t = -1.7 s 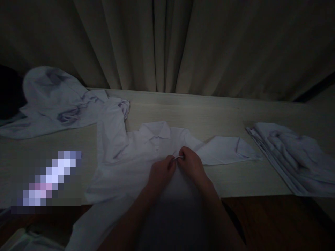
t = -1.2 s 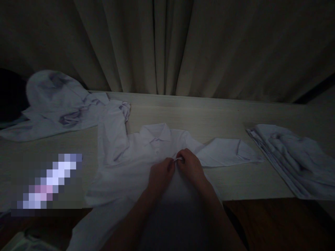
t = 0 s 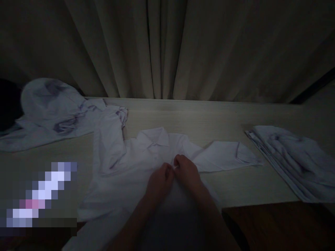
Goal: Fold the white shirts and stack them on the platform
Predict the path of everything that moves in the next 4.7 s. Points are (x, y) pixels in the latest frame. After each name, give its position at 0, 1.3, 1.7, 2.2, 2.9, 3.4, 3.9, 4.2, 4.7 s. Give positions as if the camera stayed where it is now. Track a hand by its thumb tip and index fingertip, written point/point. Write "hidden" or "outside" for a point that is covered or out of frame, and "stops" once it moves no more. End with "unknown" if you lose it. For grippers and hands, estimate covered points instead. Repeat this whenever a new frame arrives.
left hand: (171, 170)/(172, 172) (173, 171)/(174, 172) (172, 170)/(175, 172) (173, 174)/(172, 178) (175, 176)/(172, 179) (172, 174)/(170, 177) (173, 172)/(170, 173) (172, 170)/(171, 170) (170, 172)/(168, 175)
right hand: (179, 167)/(176, 165) (177, 170)/(177, 171) (176, 171)/(176, 169) (176, 174)/(176, 174) (175, 175)/(174, 174) (176, 174)/(174, 175) (178, 168)/(176, 170) (177, 166)/(175, 168) (181, 170)/(178, 169)

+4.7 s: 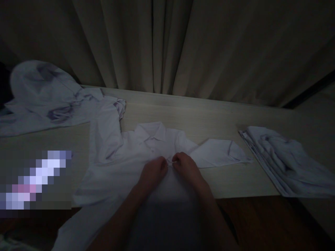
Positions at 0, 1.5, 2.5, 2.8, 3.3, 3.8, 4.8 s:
right hand: (176, 163)/(173, 162) (171, 163)/(169, 163) stops

